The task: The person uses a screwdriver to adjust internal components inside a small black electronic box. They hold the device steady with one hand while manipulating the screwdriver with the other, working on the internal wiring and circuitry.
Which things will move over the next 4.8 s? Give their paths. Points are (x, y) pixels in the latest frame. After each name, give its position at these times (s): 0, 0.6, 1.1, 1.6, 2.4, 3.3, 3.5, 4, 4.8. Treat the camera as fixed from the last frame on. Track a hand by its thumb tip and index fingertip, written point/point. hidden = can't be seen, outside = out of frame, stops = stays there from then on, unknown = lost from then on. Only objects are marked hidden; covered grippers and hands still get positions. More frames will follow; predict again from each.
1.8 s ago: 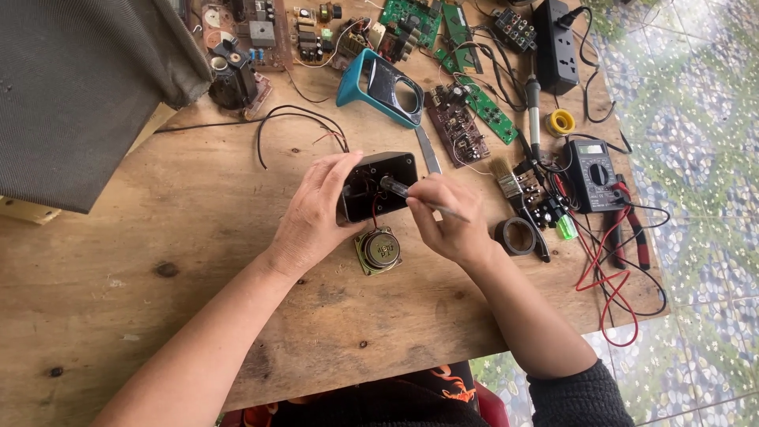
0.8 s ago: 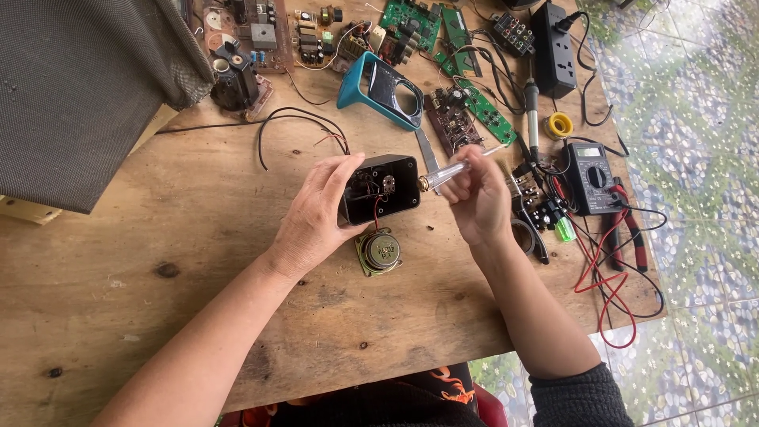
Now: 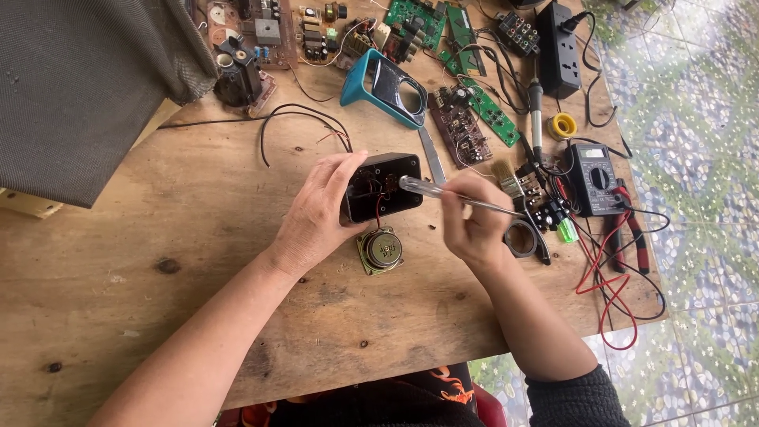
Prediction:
clear-handled tester screwdriver: (455, 197) (437, 199) (428, 203) (433, 195) (438, 192) (460, 189) (483, 163) (454, 183) (461, 179)
small black speaker box: (382, 186) (383, 186) (382, 186) (383, 186) (382, 187) (383, 186) (377, 189) (384, 191) (401, 199)
left hand: (366, 223)/(367, 152) (370, 222)/(371, 151) (369, 221)/(369, 152) (368, 222)/(370, 152) (368, 222)/(370, 152) (367, 224)/(367, 148) (368, 223)/(361, 141) (369, 229)/(369, 142) (396, 236)/(385, 185)
right hand: (442, 184)/(438, 184) (424, 187)/(419, 191) (415, 195)/(411, 195) (417, 190)/(412, 188) (423, 184)/(414, 181) (450, 182)/(431, 179) (502, 158)/(470, 158) (470, 177)/(446, 170) (476, 166)/(484, 126)

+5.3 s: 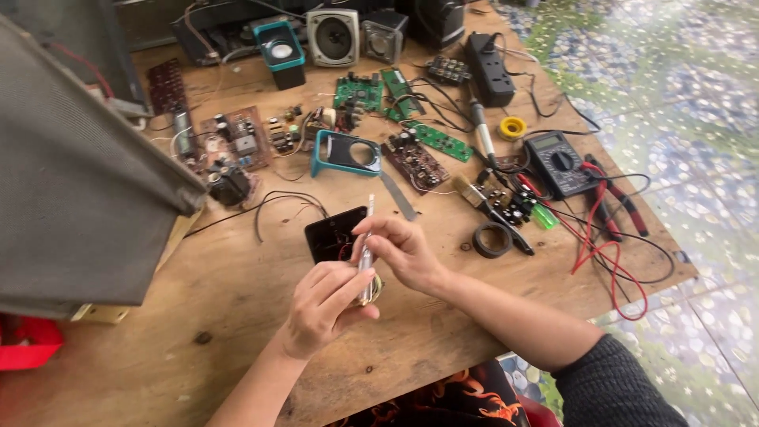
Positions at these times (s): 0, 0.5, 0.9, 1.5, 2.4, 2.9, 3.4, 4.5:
clear-handled tester screwdriver: (368, 249) (299, 253) (283, 259) (340, 238) (332, 257) (336, 259) (340, 262) (326, 248)
left hand: (379, 315)/(371, 275) (300, 284)/(299, 252) (262, 271)/(277, 253) (349, 241)/(350, 230) (345, 261)/(339, 248) (357, 258)/(346, 248) (359, 259)/(350, 250) (336, 246)/(333, 240)
right hand: (368, 243)/(355, 234) (380, 250)/(384, 189) (362, 273)/(353, 190) (360, 258)/(350, 202) (365, 260)/(355, 214) (365, 257)/(355, 212) (366, 258)/(356, 213) (361, 263)/(353, 215)

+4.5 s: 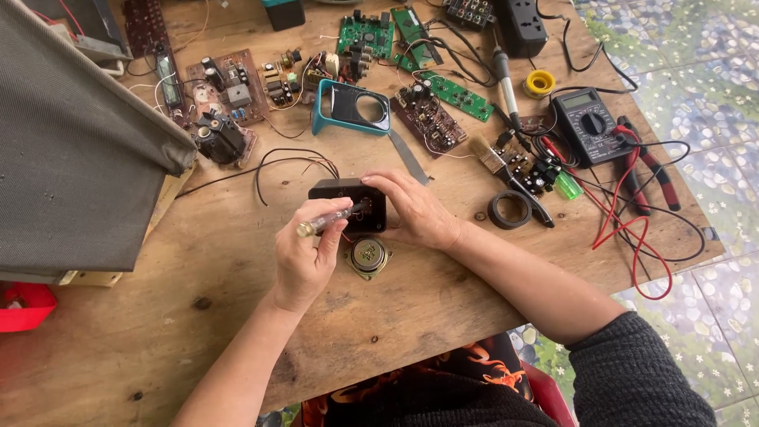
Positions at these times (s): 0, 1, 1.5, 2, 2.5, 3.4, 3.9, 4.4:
clear-handled tester screwdriver: (332, 217) (263, 320) (340, 233) (357, 235) (347, 233) (348, 234) (345, 233) (339, 223)
small black speaker box: (349, 205) (229, 292) (338, 211) (345, 208) (344, 208) (342, 207) (345, 205) (348, 203)
left hand: (344, 216)/(341, 208) (273, 315)/(271, 296) (358, 231)/(355, 218) (375, 236)/(370, 223) (368, 231)/(363, 218) (371, 228)/(365, 218) (360, 228)/(356, 218) (347, 224)/(341, 214)
right hand: (369, 231)/(362, 179) (267, 308)/(244, 263) (360, 241)/(353, 187) (371, 235)/(360, 187) (368, 231)/(359, 187) (362, 228)/(359, 190) (367, 226)/(359, 193) (362, 215)/(364, 174)

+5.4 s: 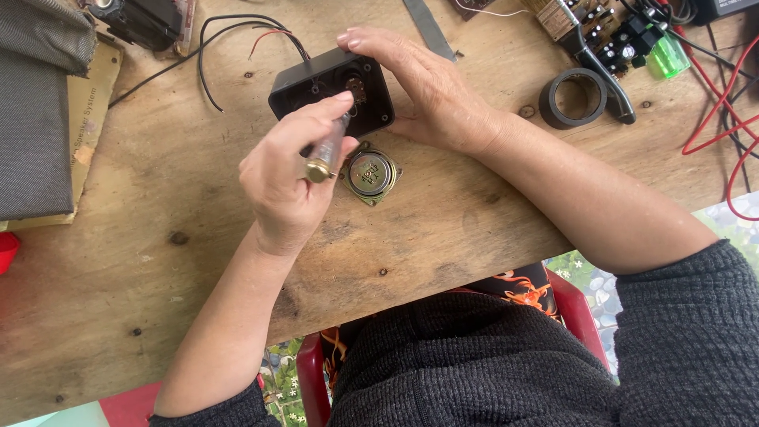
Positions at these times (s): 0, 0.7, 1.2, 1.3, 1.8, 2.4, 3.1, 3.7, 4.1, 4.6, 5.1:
clear-handled tester screwdriver: (331, 142) (340, 151) (330, 138) (339, 143) (331, 140) (326, 136) (324, 128) (324, 149) (317, 148) (330, 160) (342, 167)
left hand: (357, 132)/(332, 122) (364, 139)/(341, 131) (341, 134)/(343, 113) (346, 140)/(354, 123) (349, 133)/(342, 111) (334, 136)/(337, 118) (331, 129)/(327, 108) (345, 134)/(342, 127) (343, 135)/(340, 125) (364, 139)/(351, 135) (374, 149)/(350, 144)

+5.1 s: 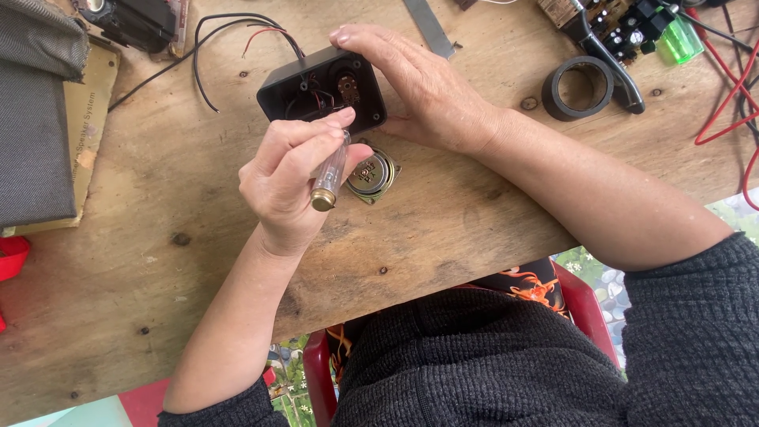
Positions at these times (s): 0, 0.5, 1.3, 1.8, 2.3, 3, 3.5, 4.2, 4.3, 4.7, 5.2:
clear-handled tester screwdriver: (333, 166) (323, 144) (302, 133) (314, 148) (316, 142) (284, 134) (309, 144) (310, 143) (310, 142) (316, 147) (307, 137)
left hand: (366, 146)/(340, 142) (354, 131)/(336, 109) (323, 128)/(312, 114) (337, 131)/(334, 124) (344, 129)/(330, 116) (316, 131)/(294, 114) (336, 136)/(327, 124) (332, 130)/(327, 121) (332, 128)/(328, 111) (331, 133)/(340, 123) (336, 128)/(325, 112)

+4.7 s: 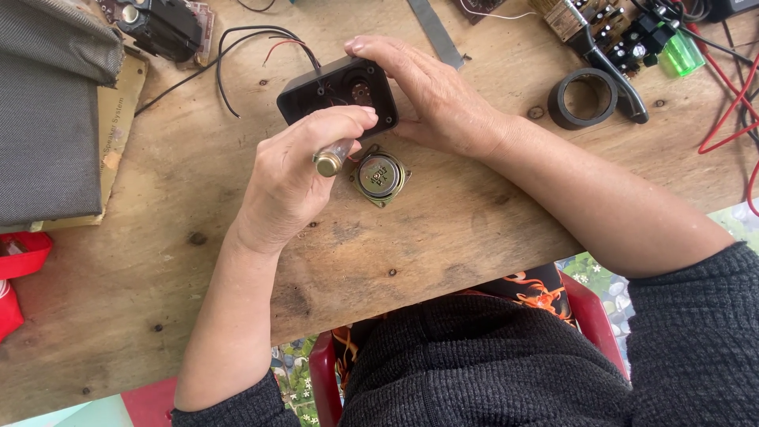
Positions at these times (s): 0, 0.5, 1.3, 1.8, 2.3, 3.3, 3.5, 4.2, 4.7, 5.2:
clear-handled tester screwdriver: (338, 149) (331, 140) (333, 146) (331, 146) (334, 151) (330, 149) (333, 149) (334, 154) (349, 154) (313, 146)
left hand: (352, 138)/(362, 127) (357, 133)/(348, 117) (360, 137)/(352, 122) (355, 137)/(349, 125) (359, 140)/(351, 127) (364, 132)/(354, 122) (369, 135)/(360, 125) (368, 138)/(361, 127) (381, 140)/(367, 126) (350, 130)/(340, 114)
right hand: (362, 124)/(358, 49) (371, 125)/(361, 48) (372, 123)/(362, 52) (372, 127)/(362, 52) (368, 126)/(358, 50) (386, 130)/(354, 51) stops

